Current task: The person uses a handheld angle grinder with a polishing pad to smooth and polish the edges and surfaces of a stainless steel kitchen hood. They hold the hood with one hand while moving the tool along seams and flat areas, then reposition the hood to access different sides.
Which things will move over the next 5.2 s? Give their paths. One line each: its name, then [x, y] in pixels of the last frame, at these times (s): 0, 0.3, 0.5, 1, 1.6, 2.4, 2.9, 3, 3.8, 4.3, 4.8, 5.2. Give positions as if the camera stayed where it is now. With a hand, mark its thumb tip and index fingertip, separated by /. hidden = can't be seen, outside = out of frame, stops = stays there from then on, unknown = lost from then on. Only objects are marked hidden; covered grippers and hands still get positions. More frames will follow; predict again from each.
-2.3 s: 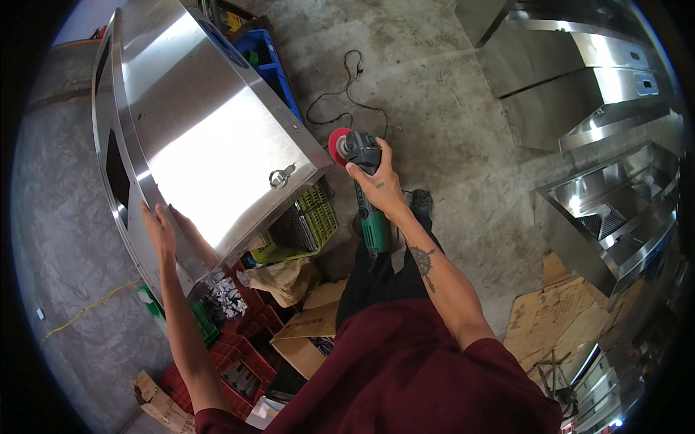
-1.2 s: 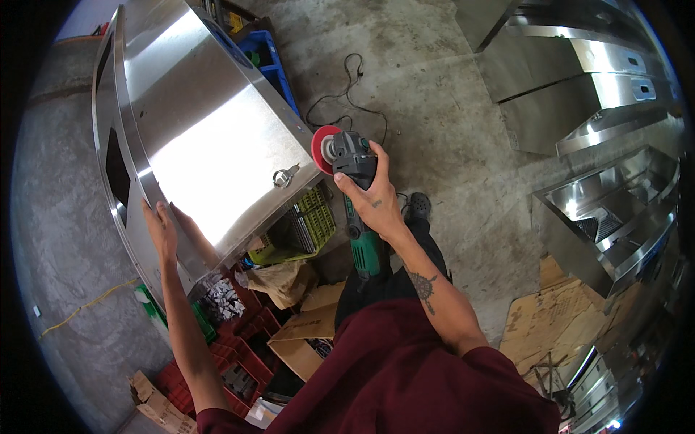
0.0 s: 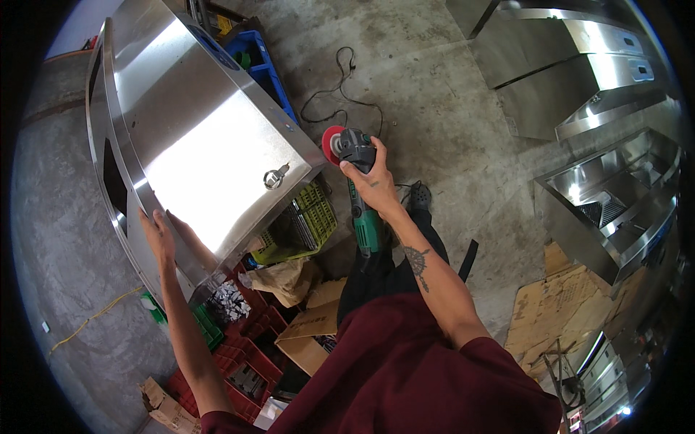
right hand: [342, 163]/[371, 138] [340, 167]/[371, 138] [334, 174]/[365, 136] [342, 158]/[370, 136] [354, 157]/[378, 136] [342, 164]/[369, 134] [340, 166]/[367, 137] [339, 167]/[365, 138] [346, 163]/[370, 140] [363, 156]/[382, 142] [352, 158]/[375, 141] [339, 167]/[364, 140]

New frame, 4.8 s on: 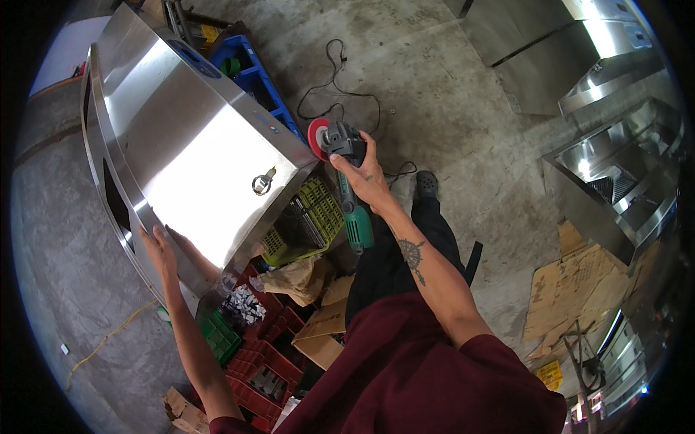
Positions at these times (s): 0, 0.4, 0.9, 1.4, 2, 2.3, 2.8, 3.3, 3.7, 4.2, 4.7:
green and black angle grinder with red pad: [347, 182] [334, 190] [343, 185] [328, 193] [352, 183] [347, 183] [335, 191] [338, 186] [366, 190] [380, 178] [347, 148]
left hand: [154, 226]/[140, 224] [154, 225]/[139, 223] [153, 227]/[140, 224] [153, 226]/[139, 225] [154, 225]/[140, 222] [155, 227]/[141, 225] [153, 227]/[139, 225] [153, 226]/[139, 224] [156, 224]/[141, 221] [161, 213]/[147, 213] [156, 206]/[142, 207]
right hand: [333, 156]/[360, 134] [316, 168]/[345, 136] [328, 159]/[356, 138] [310, 176]/[338, 138] [338, 156]/[366, 137] [333, 158]/[361, 135] [316, 169]/[346, 135] [321, 160]/[351, 132] [354, 160]/[379, 145] [369, 150]/[389, 139] [331, 128]/[357, 106]

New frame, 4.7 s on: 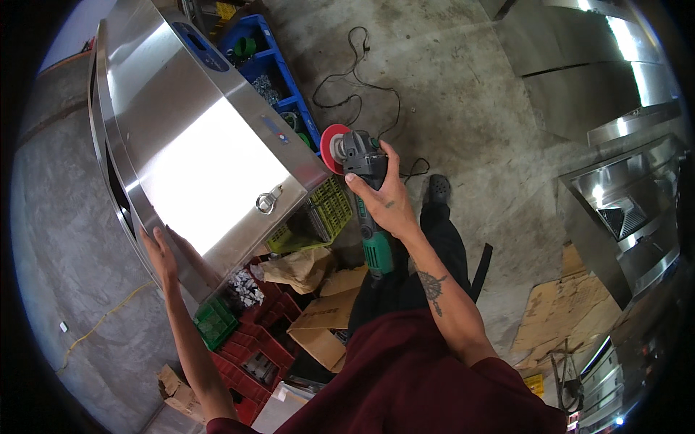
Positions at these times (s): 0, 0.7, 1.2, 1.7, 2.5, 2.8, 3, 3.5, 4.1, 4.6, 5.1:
green and black angle grinder with red pad: [367, 199] [355, 212] [356, 203] [363, 256] [337, 309] [334, 306] [332, 308] [331, 309] [345, 281] [344, 290] [328, 311]
right hand: [351, 176]/[382, 142] [337, 192]/[369, 154] [340, 180]/[372, 148] [357, 234]/[388, 212] [339, 307]/[371, 279] [334, 305]/[364, 276] [332, 308]/[363, 277] [330, 309]/[363, 279] [351, 272]/[376, 253] [352, 285]/[374, 260] [330, 312]/[359, 281]

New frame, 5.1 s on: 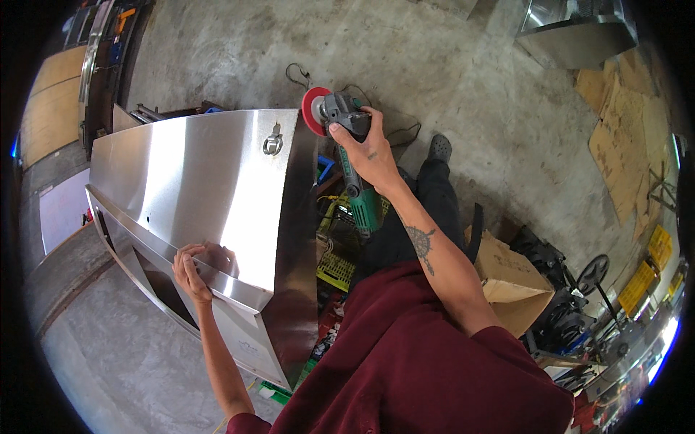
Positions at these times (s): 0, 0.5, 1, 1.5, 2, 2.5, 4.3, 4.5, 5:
green and black angle grinder with red pad: [352, 159] [365, 149] [365, 152] [351, 158] [360, 153] [413, 160] [369, 184] [365, 149] [394, 172]
left hand: [185, 256]/[199, 250] [186, 250]/[199, 246] [186, 252]/[200, 246] [185, 254]/[199, 249] [184, 253]/[199, 248] [248, 183]/[233, 164] [305, 326]/[292, 319] [293, 334]/[291, 334] [313, 328]/[309, 327]
right hand: [334, 127]/[360, 111] [349, 113]/[374, 104] [352, 117]/[372, 113] [335, 121]/[359, 112] [344, 118]/[367, 111] [412, 122]/[418, 128] [359, 198]/[360, 159] [364, 163]/[360, 135] [396, 185]/[393, 154]

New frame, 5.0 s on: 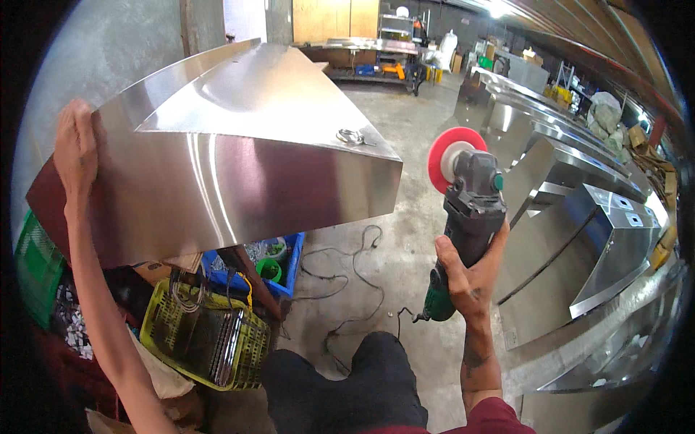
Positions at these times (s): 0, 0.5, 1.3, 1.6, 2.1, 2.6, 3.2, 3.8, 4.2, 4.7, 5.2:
green and black angle grinder with red pad: [464, 222] [445, 261] [431, 271] [426, 274] [396, 265] [441, 274] [438, 283] [414, 288] [371, 295] [300, 321] [222, 331]
left hand: [81, 109]/[83, 116] [77, 111]/[82, 116] [75, 115]/[81, 108] [76, 115]/[80, 108] [74, 115]/[78, 103] [73, 113]/[78, 113] [68, 119]/[75, 112] [68, 122]/[74, 114] [63, 130]/[71, 125] [57, 151]/[64, 146] [48, 163]/[58, 156]
right hand: [440, 242]/[492, 199] [425, 260]/[489, 213] [406, 271]/[476, 221] [400, 271]/[472, 221] [361, 271]/[445, 206] [419, 269]/[486, 224] [413, 284]/[484, 232] [384, 287]/[465, 233] [337, 296]/[429, 235] [269, 322]/[347, 254] [195, 329]/[230, 261]

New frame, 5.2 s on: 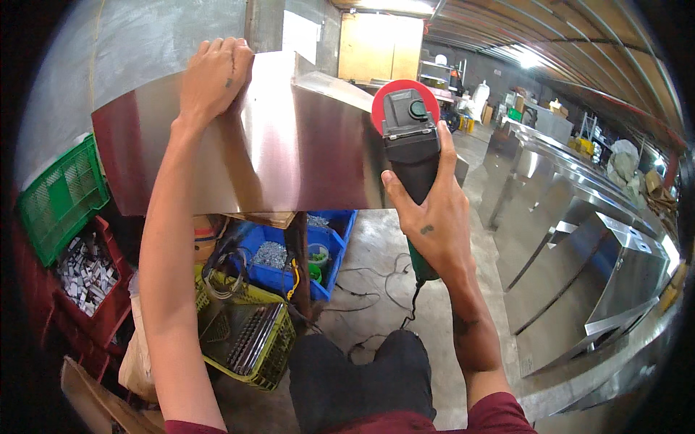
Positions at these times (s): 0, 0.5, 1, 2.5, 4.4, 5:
green and black angle grinder with red pad: [415, 176] [370, 163] [333, 156] [461, 191] [529, 259] [508, 205]
left hand: [243, 46]/[235, 54] [231, 50]/[225, 61] [229, 53]/[222, 64] [255, 43]/[248, 50] [293, 30]/[275, 44] [272, 36]/[257, 47]
right hand: [391, 176]/[448, 123] [346, 164]/[402, 100] [309, 160]/[359, 92] [441, 189]/[490, 145] [533, 251]/[534, 242] [509, 213]/[527, 171]

